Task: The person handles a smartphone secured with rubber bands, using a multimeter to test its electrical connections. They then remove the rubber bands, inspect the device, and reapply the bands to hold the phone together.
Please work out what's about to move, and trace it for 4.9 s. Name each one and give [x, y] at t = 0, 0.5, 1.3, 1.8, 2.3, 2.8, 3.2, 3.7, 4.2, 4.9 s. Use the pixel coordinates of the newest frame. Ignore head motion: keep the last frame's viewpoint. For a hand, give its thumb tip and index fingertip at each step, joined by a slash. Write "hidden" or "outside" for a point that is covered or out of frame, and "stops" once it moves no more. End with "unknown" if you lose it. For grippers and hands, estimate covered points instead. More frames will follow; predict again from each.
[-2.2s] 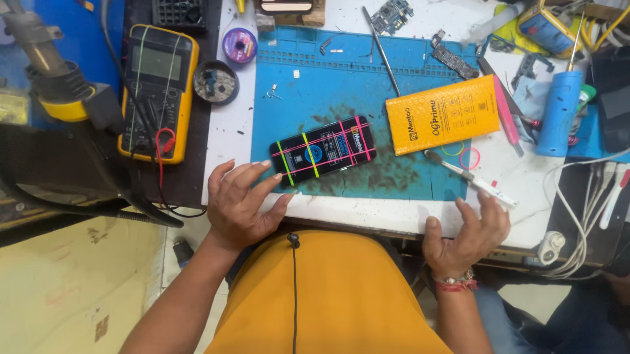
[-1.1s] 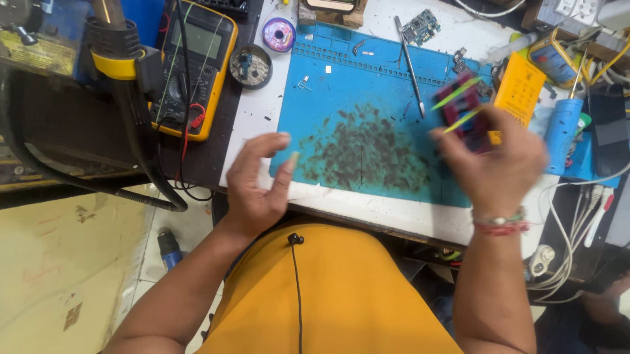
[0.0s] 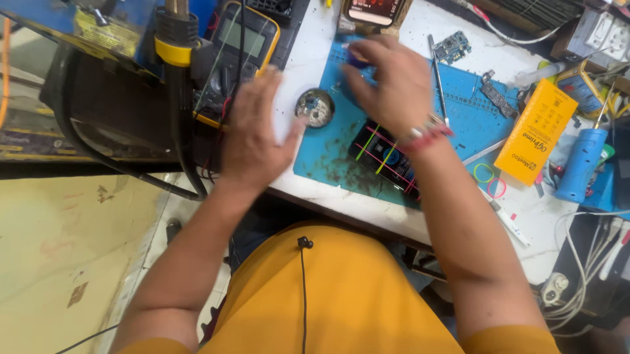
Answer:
purple wire spool: [358, 59] [421, 100] [430, 101] stops
yellow multimeter: [234, 67] [261, 80] [270, 123] [251, 113] [264, 118] [284, 126] [283, 118] [251, 82] [255, 77] [252, 74]
wooden stand holding a phone playing video: [373, 15] [373, 15] [373, 15] [373, 15] [373, 15] [373, 15] [373, 15] [373, 15] [373, 15] outside
left hand: [303, 118]/[277, 70] [271, 118]/[244, 84] [262, 162]/[242, 140] [236, 153]/[221, 128] [262, 173]/[236, 143] [288, 188]/[268, 163] [291, 178]/[279, 157] [264, 126]/[259, 104] [266, 115]/[272, 97] [290, 138]/[283, 120]
right hand: [348, 73]/[354, 53] [390, 130]/[409, 105] [330, 188]/[338, 165] [298, 109]/[298, 78] [312, 92]/[304, 74] [328, 84]/[308, 80] [319, 86]/[308, 74] [309, 35]/[315, 8] outside outside

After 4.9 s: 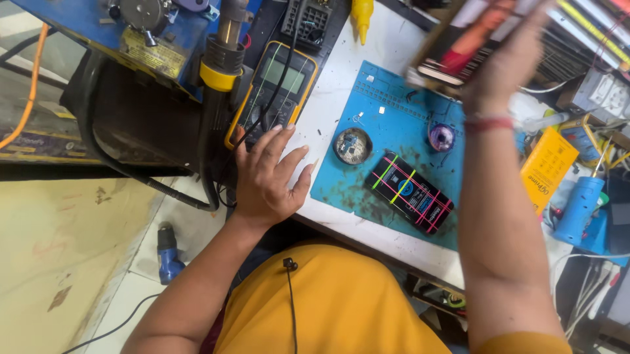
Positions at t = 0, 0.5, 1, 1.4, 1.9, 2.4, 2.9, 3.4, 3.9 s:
flat orange screen protector box: [544, 169] [544, 169] [544, 169] [544, 169] [544, 169] [544, 169] [544, 169] [544, 169] [614, 211]
wooden stand holding a phone playing video: [474, 37] [542, 72] [432, 52] [471, 44] stops
yellow and blue adhesive tube: [589, 142] [589, 142] [589, 142] [589, 142] [541, 140] [496, 137] [506, 142] [506, 142] [491, 112]
crumpled grey rag: hidden hidden hidden hidden hidden [614, 147] [614, 147] [606, 160] [595, 167]
left hand: [309, 167]/[304, 149] [311, 168]/[306, 152] [315, 165]/[309, 153] [331, 174]/[322, 160] [351, 190]/[345, 172] [345, 188]/[340, 172] [345, 189]/[342, 173] [345, 188]/[342, 174] [340, 183]/[337, 170]
right hand: [554, 10]/outside [615, 68]/[593, 33] [442, 36]/[430, 45] [496, 146]/[510, 132] [549, 135]/[576, 133] [514, 146]/[516, 141] [578, 190]/[584, 163] [597, 184]/[616, 178] [459, 150]/[478, 132]

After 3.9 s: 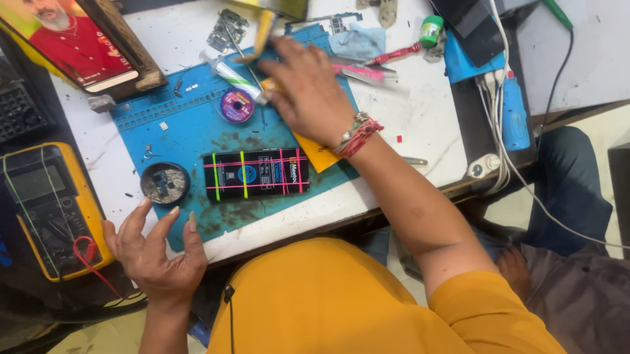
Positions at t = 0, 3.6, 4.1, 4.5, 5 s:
right hand: [270, 95]/[269, 64] [301, 321]/[309, 307] [308, 308]/[312, 301] [309, 297]/[311, 287] [305, 310]/[308, 271]

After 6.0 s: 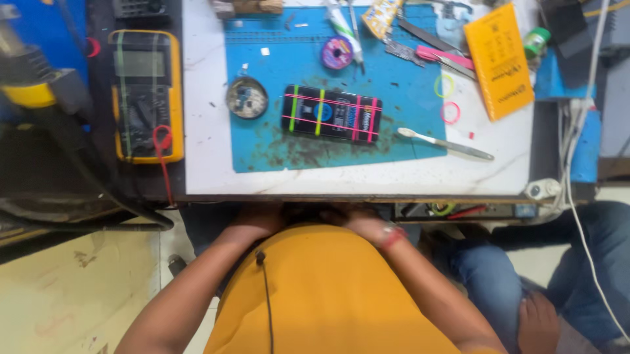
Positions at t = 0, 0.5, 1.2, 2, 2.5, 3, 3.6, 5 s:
smartphone wrapped in rubber bands: [332, 115] [332, 115] [334, 133] [317, 145] [318, 157] [320, 158] [309, 159] [311, 160]
white toothbrush: [446, 145] [482, 130] [504, 135] stops
left hand: [296, 211]/[292, 193] [308, 180]/[314, 160] [346, 141]/[337, 119] [315, 140]/[325, 136] [322, 159]/[328, 152] [325, 161]/[332, 153] [319, 159]/[334, 145] [305, 164]/[336, 144]
right hand: [328, 213]/[329, 199] [474, 127]/[487, 122] [518, 172]/[530, 167] [385, 197]/[384, 191] [340, 194]/[341, 187] [339, 189]/[345, 184] [333, 191]/[331, 196] [331, 188]/[325, 185]

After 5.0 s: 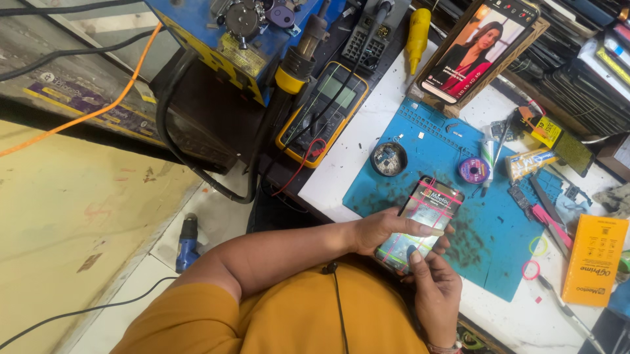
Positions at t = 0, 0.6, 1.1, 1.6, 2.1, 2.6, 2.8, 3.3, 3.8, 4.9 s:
smartphone wrapped in rubber bands: [419, 226] [420, 225] [425, 209] [427, 210] [425, 209] [425, 210] [424, 209] [436, 205] [434, 202] [439, 204]
left hand: [425, 228]/[449, 229] [430, 228]/[451, 228] [434, 197]/[454, 213] [434, 191]/[456, 214] [426, 181]/[454, 211] [426, 175]/[457, 210] [424, 170]/[459, 209] [424, 166]/[459, 202] [421, 160]/[460, 201] [453, 192]/[467, 204]
right hand: [416, 257]/[408, 251] [416, 254]/[406, 254] [414, 253]/[406, 251] [414, 253]/[406, 251] [414, 252]/[405, 254] [415, 252]/[404, 252] [420, 254]/[410, 250] [501, 279]/[454, 226] [499, 287]/[444, 236] [466, 264]/[465, 241]

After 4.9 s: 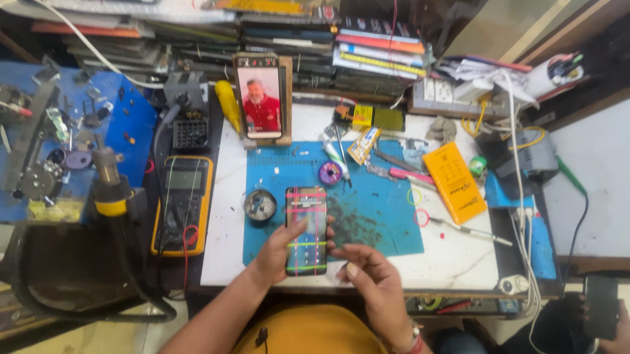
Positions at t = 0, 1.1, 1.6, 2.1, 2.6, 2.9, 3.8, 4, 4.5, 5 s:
smartphone wrapped in rubber bands: [306, 231] [328, 245] [328, 245] [326, 244] [325, 244] [318, 249] [337, 247] [335, 246] [326, 245] [327, 234]
flat orange screen protector box: [455, 183] [455, 183] [455, 183] [455, 183] [455, 183] [455, 183] [455, 183] [455, 183] [455, 183] [476, 183]
white and green glue tube: [336, 159] [336, 159] [336, 159] [336, 159] [336, 159] [336, 159] [336, 159] [336, 159] [343, 177] [336, 164]
left hand: [306, 217]/[331, 214] [329, 251]/[330, 248] [330, 254]/[330, 249] [327, 251]/[328, 248] [324, 252]/[327, 247] [318, 253]/[321, 246] [318, 252]/[317, 238] [319, 249]/[317, 236] [315, 241]/[304, 223] [338, 197]/[339, 181]
right hand: [351, 267]/[345, 246] [355, 266]/[359, 251] [345, 272]/[354, 248] [347, 285]/[356, 259] [350, 261]/[360, 234] [350, 253]/[353, 241] [363, 253]/[372, 235] [365, 252]/[374, 232] [358, 215]/[355, 200] [407, 168]/[411, 154]

